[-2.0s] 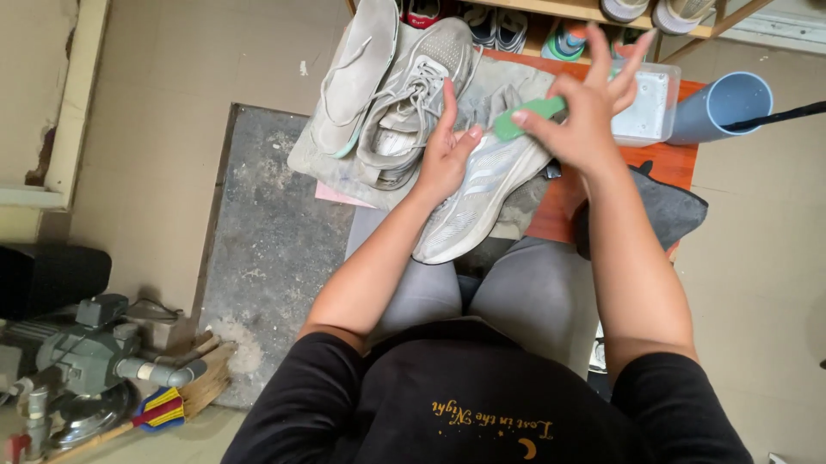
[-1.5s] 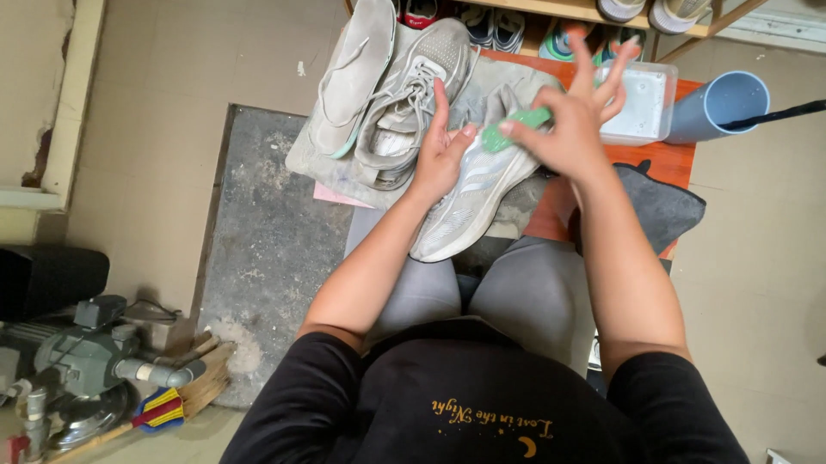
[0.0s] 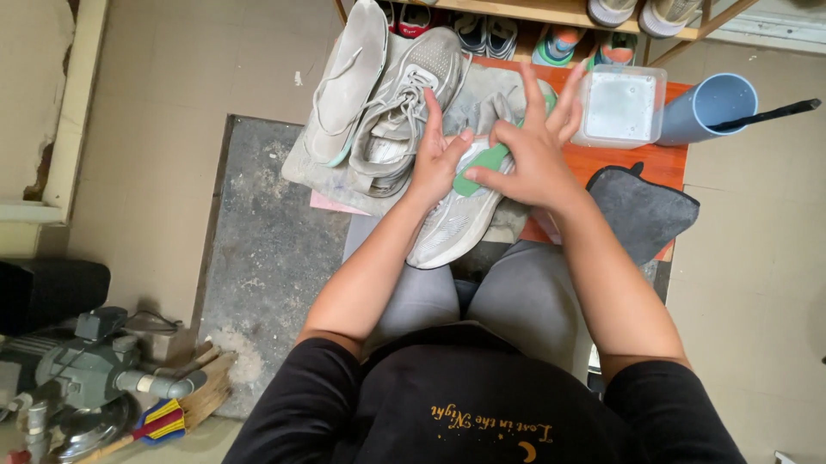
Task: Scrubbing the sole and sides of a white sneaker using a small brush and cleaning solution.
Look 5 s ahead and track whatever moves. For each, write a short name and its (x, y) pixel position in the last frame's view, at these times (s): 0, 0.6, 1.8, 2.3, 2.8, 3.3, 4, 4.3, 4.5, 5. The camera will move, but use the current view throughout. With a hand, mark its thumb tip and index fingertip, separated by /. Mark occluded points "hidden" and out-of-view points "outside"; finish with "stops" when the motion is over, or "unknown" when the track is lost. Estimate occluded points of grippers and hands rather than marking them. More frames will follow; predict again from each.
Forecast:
white sneaker with side stripes: (470, 196) (475, 186) stops
small green scrub brush: (488, 164) (518, 139) (529, 126) (515, 132) (513, 137) (523, 131) (524, 130) (537, 117) (513, 142) (526, 123)
right hand: (462, 170)/(499, 157) (492, 137)/(532, 138) (506, 121)/(550, 130) (491, 131)/(533, 133) (492, 136)/(523, 135) (498, 131)/(542, 128) (500, 130)/(541, 126) (515, 114)/(557, 113) (493, 150)/(525, 136) (506, 133)/(546, 111)

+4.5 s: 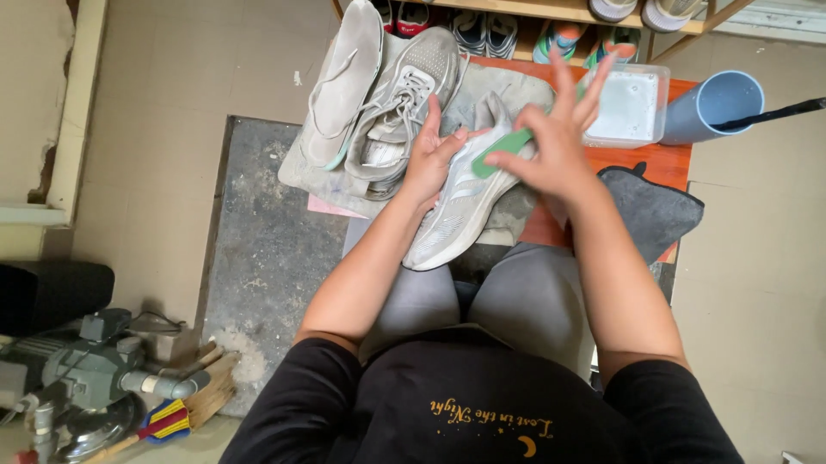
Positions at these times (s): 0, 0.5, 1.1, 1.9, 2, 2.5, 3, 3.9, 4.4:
white sneaker with side stripes: (472, 187) (473, 186) (476, 185) (468, 186) (464, 197) (476, 186) (478, 191) (480, 207) (478, 205)
small green scrub brush: (508, 147) (522, 128) (532, 130) (504, 149) (479, 181) (533, 116) (533, 129) (515, 187) (499, 183)
left hand: (464, 130)/(430, 97) (464, 129)/(431, 99) (468, 130)/(433, 93) (466, 128)/(431, 90) (474, 134)/(441, 89) (471, 132)/(439, 91) (476, 134)/(454, 76) (505, 173)/(480, 181) (504, 160)/(471, 167)
right hand: (488, 156)/(520, 140) (501, 138)/(542, 114) (509, 137)/(549, 121) (484, 163)/(520, 139) (458, 199)/(492, 170) (510, 112)/(557, 111) (513, 129)/(556, 128) (482, 196)/(534, 174) (465, 202)/(515, 167)

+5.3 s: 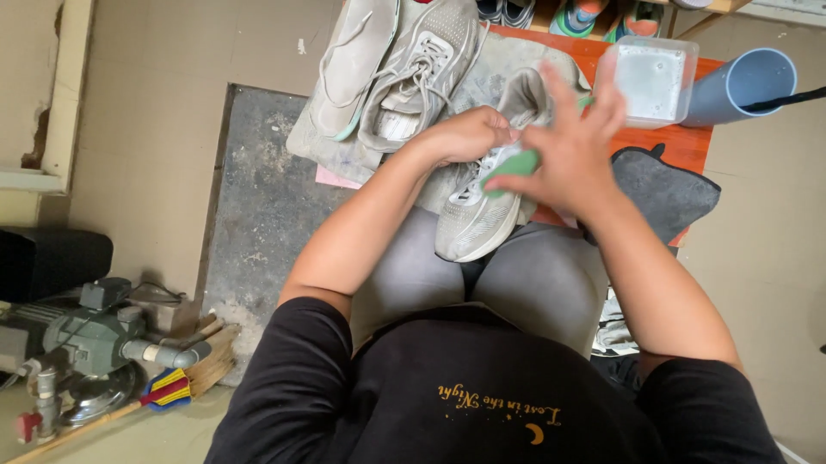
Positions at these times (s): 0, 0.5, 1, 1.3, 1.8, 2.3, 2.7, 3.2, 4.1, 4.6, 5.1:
small green scrub brush: (519, 166) (542, 139) (495, 193) (495, 193) (537, 133) (529, 155) (505, 178) (549, 117) (520, 122) (548, 102) (550, 113)
left hand: (521, 134)/(496, 144) (520, 130)/(499, 143) (523, 133)/(520, 144) (515, 135)/(511, 145) (517, 127)/(506, 147) (521, 129)/(494, 138) (520, 127)/(503, 147) (512, 102)/(495, 141) (502, 167)/(510, 145) (506, 164)/(510, 110) (505, 158)/(479, 97)
right hand: (484, 184)/(529, 155) (500, 149)/(562, 131) (460, 215)/(503, 174) (468, 215)/(507, 176) (500, 144)/(559, 128) (491, 166)/(549, 151) (473, 195)/(520, 170) (515, 123)/(571, 119) (487, 134)/(536, 121) (511, 102)/(570, 109) (519, 109)/(569, 117)

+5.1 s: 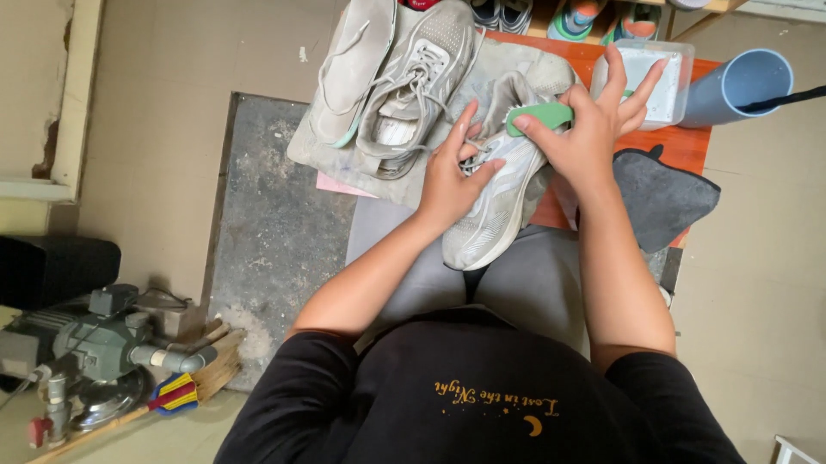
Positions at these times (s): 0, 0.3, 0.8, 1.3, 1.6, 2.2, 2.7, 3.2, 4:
small green scrub brush: (545, 117) (529, 131) (517, 140) (550, 109) (547, 110) (547, 112) (519, 135) (534, 122) (551, 114)
left hand: (501, 162)/(474, 103) (490, 160)/(433, 107) (484, 157)/(411, 112) (486, 154)/(410, 103) stops
right hand: (514, 114)/(564, 121) (492, 136)/(546, 133) (488, 156)/(534, 134) (518, 113)/(572, 104) (516, 110)/(568, 108) (513, 111)/(566, 112) (485, 146)/(537, 131) (502, 125)/(556, 121) (520, 115)/(572, 111)

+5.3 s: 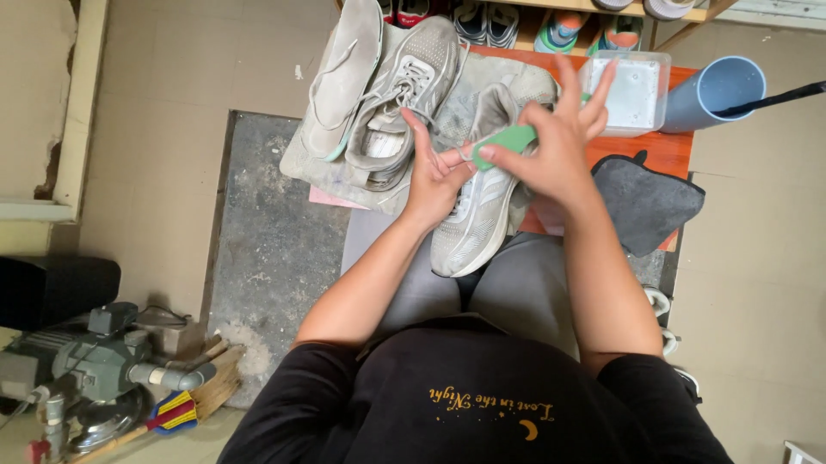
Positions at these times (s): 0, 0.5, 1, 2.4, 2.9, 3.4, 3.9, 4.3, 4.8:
white sneaker with side stripes: (484, 186) (494, 180) (507, 180) (476, 129) (499, 136) (495, 133) (490, 136) (488, 128) (489, 126)
small green scrub brush: (510, 143) (552, 143) (536, 172) (516, 120) (527, 118) (502, 187) (531, 165) (501, 180) (464, 188)
left hand: (475, 161)/(403, 114) (472, 166)/(477, 141) (505, 283)/(479, 187) (469, 202)/(439, 151) (476, 217)/(479, 171) (482, 208)/(450, 153) (463, 200)/(417, 152) (433, 177)/(433, 170) (425, 172)/(432, 183)
right hand: (480, 150)/(527, 141) (557, 146)/(572, 171) (530, 177)/(546, 174) (515, 123)/(534, 97) (527, 133)/(531, 108) (495, 202)/(493, 181) (526, 168)/(531, 145) (492, 189)/(495, 166) (467, 197)/(456, 176)

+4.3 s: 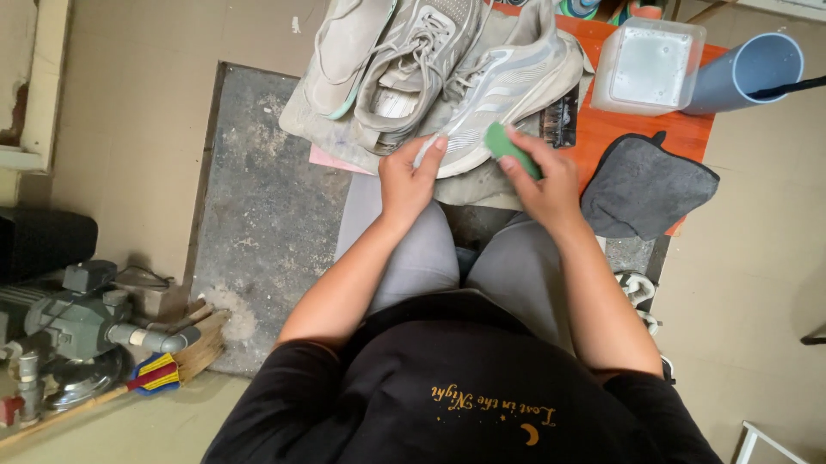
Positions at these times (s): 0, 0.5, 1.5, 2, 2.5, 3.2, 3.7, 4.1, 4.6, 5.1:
small green scrub brush: (512, 151) (475, 156) (500, 110) (497, 129) (605, 73) (632, 79) (682, 70) (643, 77) (499, 131) (493, 129)
left hand: (441, 144)/(442, 136) (435, 137)/(440, 150) (436, 143)/(439, 159) (434, 146)/(439, 168) (434, 143)/(425, 174) (436, 147)/(428, 176) (435, 148)/(428, 176) (436, 148)/(425, 179) (433, 148)/(440, 164) (435, 146)/(439, 168)
right hand: (503, 160)/(507, 135) (478, 166)/(468, 143) (491, 113)/(490, 94) (482, 134)/(496, 109) (612, 79)/(637, 74) (631, 93)/(641, 81) (684, 96)/(695, 70) (647, 107)/(659, 89) (511, 150)/(512, 134) (509, 147)/(508, 134)

